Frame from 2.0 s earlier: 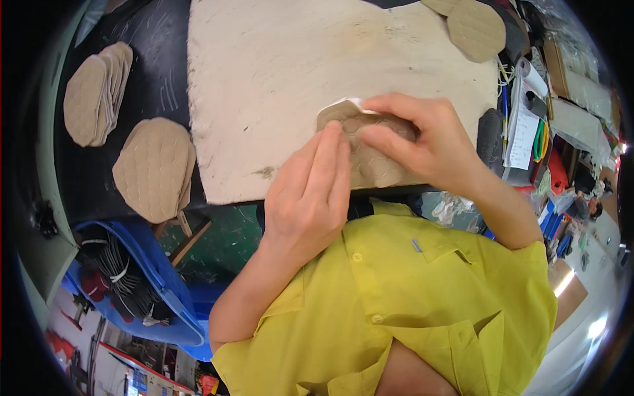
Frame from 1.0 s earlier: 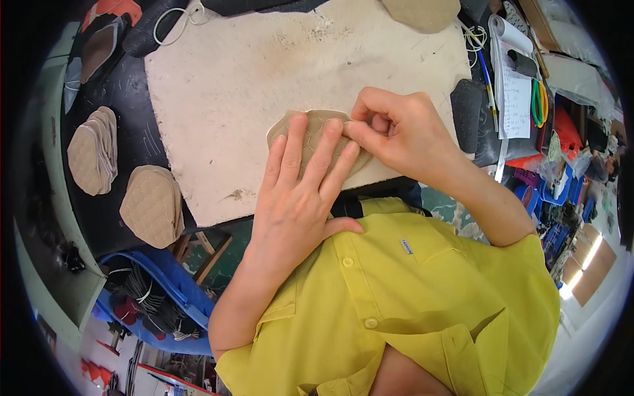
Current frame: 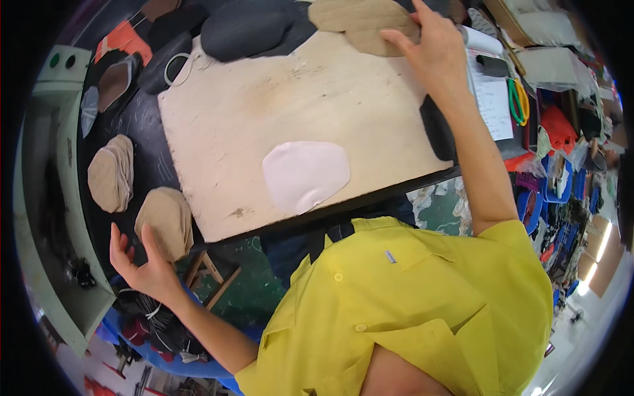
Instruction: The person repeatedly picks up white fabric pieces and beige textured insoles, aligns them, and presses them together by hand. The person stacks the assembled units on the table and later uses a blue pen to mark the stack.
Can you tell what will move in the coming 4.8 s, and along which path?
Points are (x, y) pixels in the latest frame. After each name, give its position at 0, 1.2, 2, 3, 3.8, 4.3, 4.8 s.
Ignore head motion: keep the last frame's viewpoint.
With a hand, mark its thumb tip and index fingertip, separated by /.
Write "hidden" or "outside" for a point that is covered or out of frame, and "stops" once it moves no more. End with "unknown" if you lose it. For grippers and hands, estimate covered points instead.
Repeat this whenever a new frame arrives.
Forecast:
beige quilted insole piece: (381, 28) (316, 175) (309, 175) (325, 230) (168, 232) (165, 227) (165, 227)
beige quilted insole piece: (330, 14) (330, 14) hidden hidden (339, 9) (358, 90) (333, 198)
white fabric piece: (306, 175) (306, 175) (325, 143) (335, 229) hidden hidden hidden
white fabric piece: hidden hidden hidden (320, 208) (308, 158) (310, 164) (289, 135)
left hand: (140, 228)/(119, 225) (315, 218)/(295, 201) (287, 210)/(291, 172) (295, 242)/(304, 230) (153, 245)/(139, 238) (284, 194)/(284, 171) (294, 215)/(283, 208)
right hand: (395, 33)/(412, 4) (313, 167)/(313, 156) (341, 159)/(348, 157) (317, 184)/(326, 189) (352, 22)/(360, 2) (364, 75)/(351, 73) (332, 182)/(326, 167)

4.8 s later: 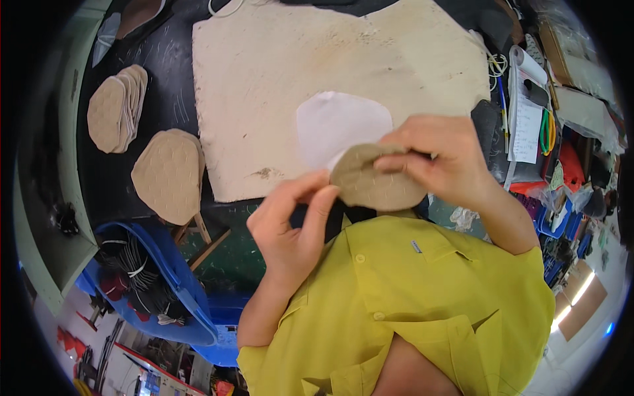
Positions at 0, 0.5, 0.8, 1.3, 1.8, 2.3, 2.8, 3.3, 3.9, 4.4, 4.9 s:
beige quilted insole piece: (379, 178) (350, 137) (349, 137) (348, 135) (346, 133) (344, 133) (341, 131) (173, 173) hidden hidden hidden
stack of beige insoles: (168, 176) (168, 176) (168, 176) (168, 176) (168, 176) (168, 176) (168, 176) (172, 175) (210, 135) (307, 131) (275, 104)
blue pen: (502, 99) (502, 99) (502, 99) (502, 99) (502, 99) (502, 99) (502, 99) (502, 99) (502, 99) (502, 99) (494, 84)
left hand: (329, 188)/(319, 177) (314, 192)/(311, 181) (334, 197)/(321, 173) (348, 195)/(325, 165) (322, 161)/(326, 126) (315, 167)/(334, 126) (377, 220)/(386, 161) (143, 198)/(128, 180) (242, 270)/(111, 178) (344, 162)/(235, 90) (274, 119)/(264, 96)
right hand: (383, 161)/(382, 143) (344, 118)/(354, 117) (341, 119)/(356, 115) (339, 121)/(347, 107) (366, 122)/(371, 111) (379, 119)/(392, 119) (382, 121)/(390, 117) (175, 143)/(178, 124) (251, 225)/(194, 67) (334, 170)/(323, 59) (497, 108)/(496, 102)

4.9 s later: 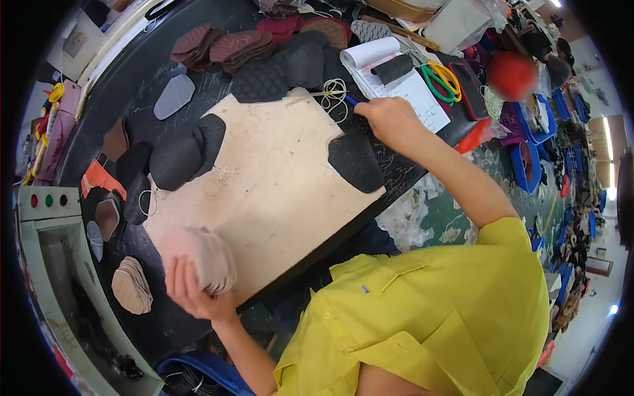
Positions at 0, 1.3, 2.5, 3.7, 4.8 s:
stack of beige insoles: (200, 259) (216, 259) (216, 258) (216, 259) (207, 262)
blue pen: (354, 102) (365, 104) (257, 230) (266, 211) (266, 245)
left hand: (213, 261)/(192, 259) (288, 148)/(282, 140) (262, 270)/(214, 251) (235, 270)/(221, 253) (234, 276)/(202, 268)
right hand: (371, 119)/(367, 115) (360, 122)/(356, 113) (246, 252)/(246, 252) (249, 240)/(257, 242) (253, 256)/(256, 257)

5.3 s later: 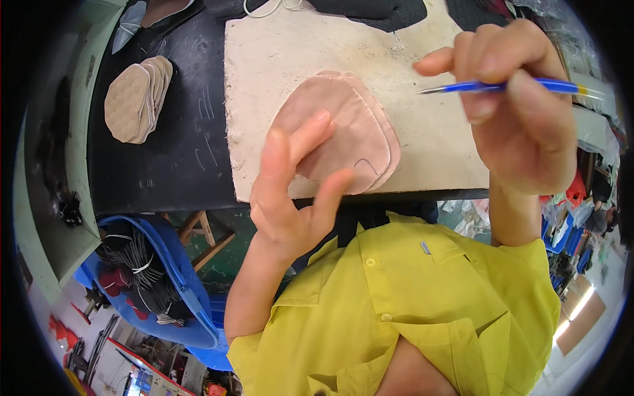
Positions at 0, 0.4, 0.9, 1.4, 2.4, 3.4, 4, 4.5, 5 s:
stack of beige insoles: (335, 132) (327, 132) (330, 132) (339, 138) (335, 150) (336, 157) (337, 155) (350, 137) (124, 151)
blue pen: (510, 86) (392, 138) (415, 119) (472, 64) (402, 103) (391, 112) (412, 95) (462, 70) outside
left hand: (371, 205)/(282, 125) (361, 162)/(253, 101) (365, 162)/(267, 91) (311, 172)/(292, 97) (347, 194)/(330, 171) (346, 207)/(339, 163) (346, 208)/(339, 161) (317, 160)/(308, 77) (124, 188)/(101, 155)
right hand: (506, 96)/(459, 96) (361, 140)/(349, 141) (374, 127)/(362, 129) (449, 64)/(427, 57) (368, 118)/(360, 120) (360, 123)/(354, 126) (370, 113)/(360, 115) (429, 57)/(405, 50) (250, 17)/(258, 10)

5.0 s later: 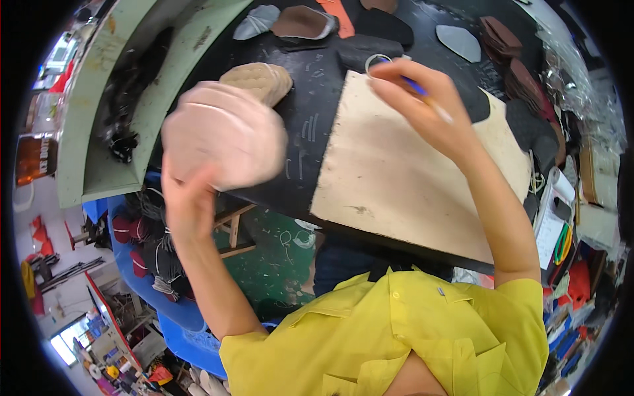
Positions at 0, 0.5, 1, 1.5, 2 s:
stack of beige insoles: (225, 136) (183, 143) stops
stack of beige insoles: (260, 82) (251, 113) (270, 132) (282, 135) (381, 160)
blue pen: (421, 93) (268, 77) (307, 115) (312, 115) (451, 154)
left hand: (217, 165)/(201, 126) (234, 150)/(186, 140) (304, 165)/(218, 107) (307, 161)/(250, 104) (374, 191)/(316, 106)
right hand: (375, 88)/(375, 80) (260, 121)/(251, 74) (307, 162)/(272, 104) (300, 165)/(279, 103) (402, 215)/(411, 117)

